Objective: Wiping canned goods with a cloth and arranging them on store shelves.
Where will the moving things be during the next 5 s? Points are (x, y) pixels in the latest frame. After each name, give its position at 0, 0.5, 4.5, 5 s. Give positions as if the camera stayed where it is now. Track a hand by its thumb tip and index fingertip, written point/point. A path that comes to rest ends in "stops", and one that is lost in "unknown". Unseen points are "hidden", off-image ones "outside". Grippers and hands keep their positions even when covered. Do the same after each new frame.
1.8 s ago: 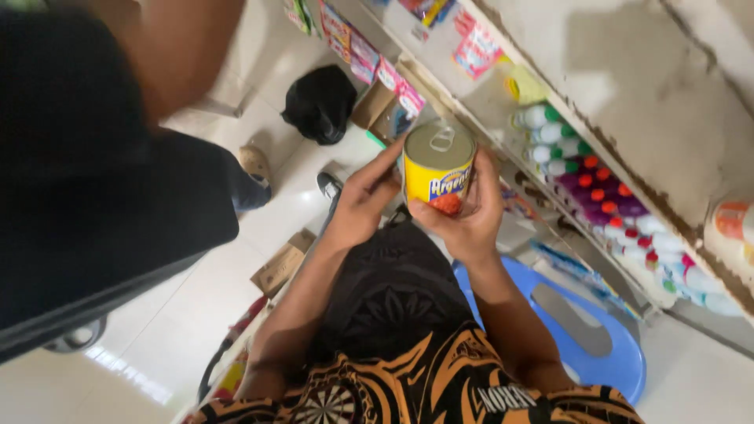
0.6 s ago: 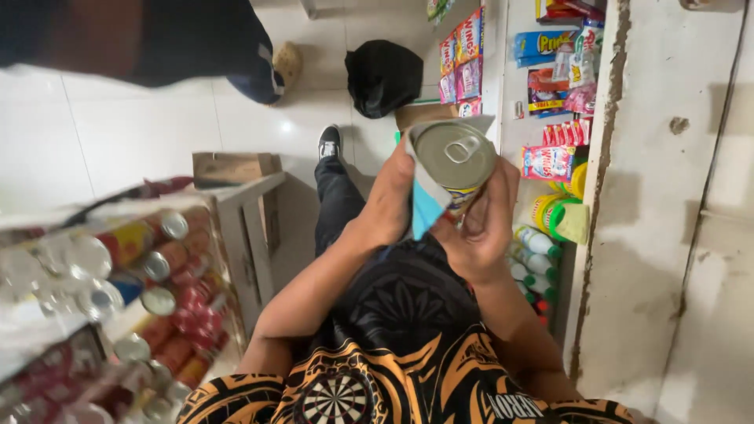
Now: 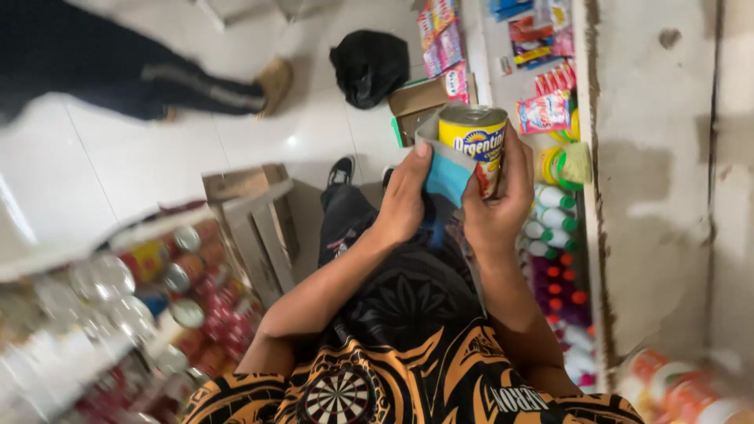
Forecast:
yellow Argentina can: (474, 147) (704, 223) outside outside
blue and grey striped cloth: (443, 172) (530, 194) hidden hidden
left hand: (424, 148)/(445, 169) (523, 154)/(528, 180) unknown
right hand: (471, 176)/(508, 121) (569, 214)/(653, 206) outside outside

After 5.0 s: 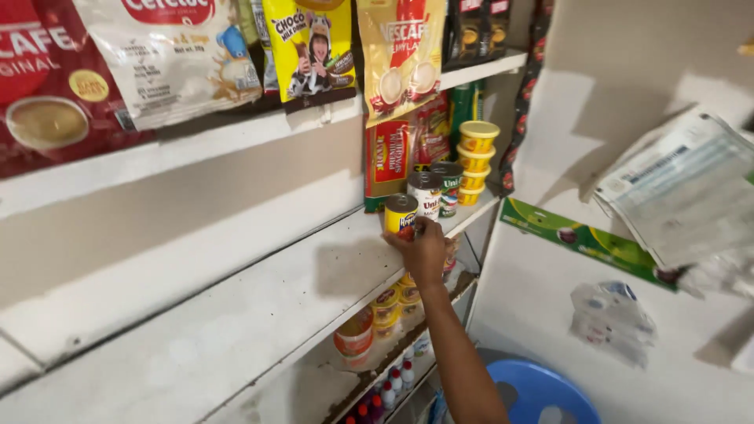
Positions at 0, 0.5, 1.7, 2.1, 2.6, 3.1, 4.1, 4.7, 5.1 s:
yellow Argentina can: (402, 217) (384, 204) hidden hidden hidden hidden hidden hidden hidden
right hand: (384, 237)/(419, 220) (468, 367)/(486, 359) outside outside outside outside outside outside outside

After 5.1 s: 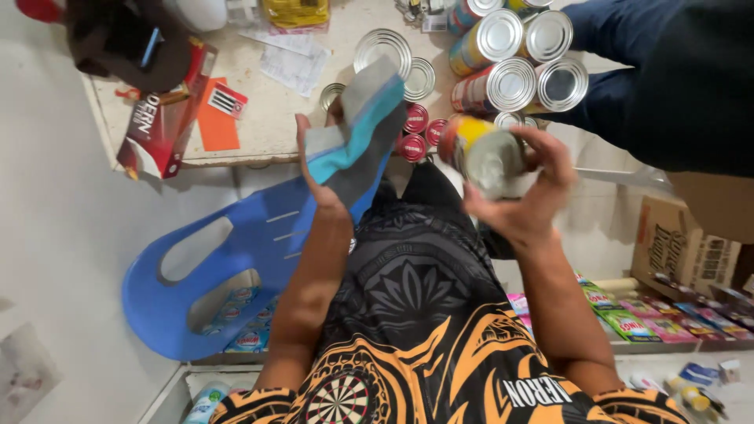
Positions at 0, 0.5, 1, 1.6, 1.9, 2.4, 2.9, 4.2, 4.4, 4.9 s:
yellow Argentina can: (481, 153) (496, 188) (528, 224) (579, 277) (566, 314) (575, 388) (563, 409) (531, 387) (527, 403) (491, 400)
blue and grey striped cloth: (356, 135) (459, 177) (540, 238) (641, 313) (659, 371) outside outside outside outside outside
left hand: (300, 121)/(341, 98) (443, 173)/(481, 99) (496, 236)/(573, 198) (610, 319)/(664, 258) (625, 383)/(684, 360) outside/(658, 413) outside outside outside outside
right hand: (453, 180)/(521, 124) (464, 226)/(571, 180) (498, 272)/(603, 225) (575, 323)/(628, 285) (581, 366)/(604, 334) outside/(600, 410) outside/(595, 423) (523, 398)/(534, 377) outside/(554, 394) (492, 406)/(503, 391)

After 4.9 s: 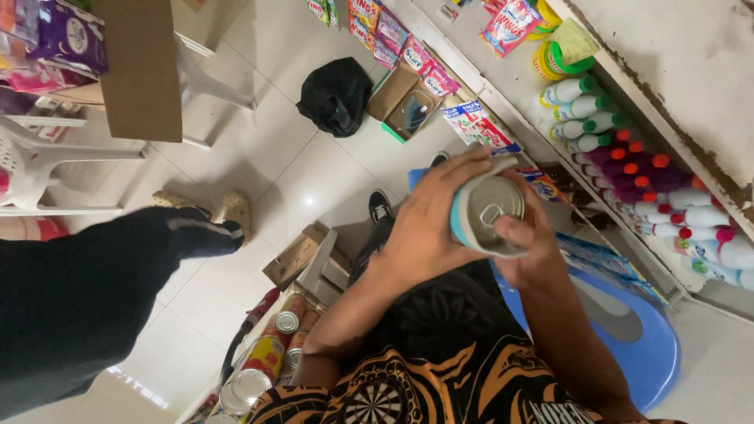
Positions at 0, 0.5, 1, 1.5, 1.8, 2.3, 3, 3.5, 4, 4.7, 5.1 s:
yellow Argentina can: (491, 211) (476, 203) (506, 261) (492, 255) (487, 243) (494, 241) (484, 237) (472, 237) (463, 228) (478, 214) (482, 244)
blue and grey striped cloth: (463, 217) (452, 217) (481, 268) (458, 267) (456, 260) (460, 252) (454, 247) (442, 245) (432, 236) (441, 230) (452, 254)
left hand: (510, 253)/(486, 163) (504, 230)/(464, 162) (515, 293)/(516, 212) (490, 311)/(503, 210) (490, 307)/(495, 205) (491, 297)/(502, 196) (497, 286)/(496, 190) (489, 276)/(482, 186) (480, 252)/(467, 175) (493, 260)/(469, 175) (496, 293)/(492, 195)
right hand: (489, 227)/(486, 174) (480, 215)/(460, 184) (509, 272)/(484, 244) (511, 264)/(474, 219) (506, 241)/(474, 210) (519, 236)/(486, 202) (511, 231)/(480, 175) (495, 235)/(478, 145) (485, 230)/(465, 143) (505, 213)/(469, 152) (501, 237)/(468, 162)

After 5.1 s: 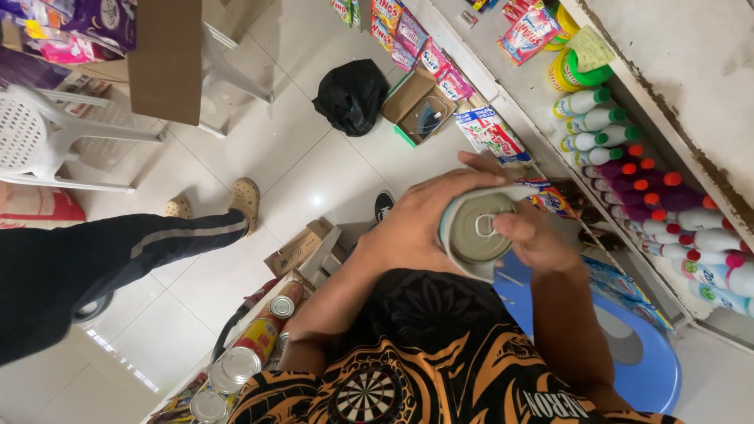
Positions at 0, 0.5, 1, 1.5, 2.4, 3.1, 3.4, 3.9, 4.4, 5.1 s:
yellow Argentina can: (481, 227) (465, 207) (484, 242) (486, 234) (469, 206) (475, 204) (472, 202) (470, 212) (479, 225) (482, 223)
blue and grey striped cloth: (449, 231) (433, 210) (445, 243) (448, 239) (431, 216) (435, 213) (433, 213) (430, 220) (438, 235) (437, 233)
left hand: (489, 271)/(492, 175) (483, 240)/(463, 161) (483, 276)/(494, 190) (487, 273)/(493, 180) (484, 244)/(457, 157) (487, 240)/(464, 153) (486, 238)/(462, 153) (483, 234)/(459, 158) (476, 275)/(481, 173) (475, 267)/(479, 166)
right hand: (501, 223)/(475, 152) (470, 228)/(460, 183) (505, 256)/(488, 220) (493, 252)/(474, 219) (492, 221)/(468, 182) (495, 223)/(472, 186) (490, 222)/(472, 183) (482, 229)/(475, 180) (506, 231)/(486, 201) (502, 233)/(492, 184)

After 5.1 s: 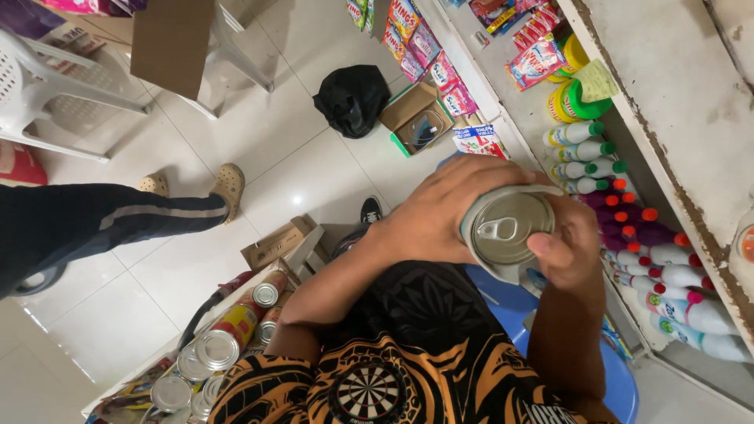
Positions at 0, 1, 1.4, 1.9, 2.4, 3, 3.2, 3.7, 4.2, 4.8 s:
yellow Argentina can: (510, 226) (519, 217) (531, 224) (534, 229) (524, 219) (520, 222) (515, 221) (511, 224) (519, 227) (526, 224)
blue and grey striped cloth: (471, 230) (482, 220) (488, 228) (501, 235) (491, 227) (485, 227) (479, 226) (475, 231) (483, 233) (484, 223)
left hand: (507, 267)/(522, 168) (524, 252)/(526, 161) (530, 265)/(532, 170) (539, 277)/(552, 172) (530, 269)/(540, 164) (521, 272)/(536, 168) (516, 269)/(529, 171) (513, 272)/(525, 175) (520, 278)/(536, 176) (516, 267)/(523, 170)
right hand: (524, 239)/(516, 191) (533, 235)/(532, 174) (562, 234)/(540, 159) (554, 235)/(532, 154) (545, 220)/(529, 161) (544, 224)/(533, 154) (537, 220)/(525, 157) (532, 235)/(517, 186) (538, 235)/(511, 178) (551, 237)/(520, 153)

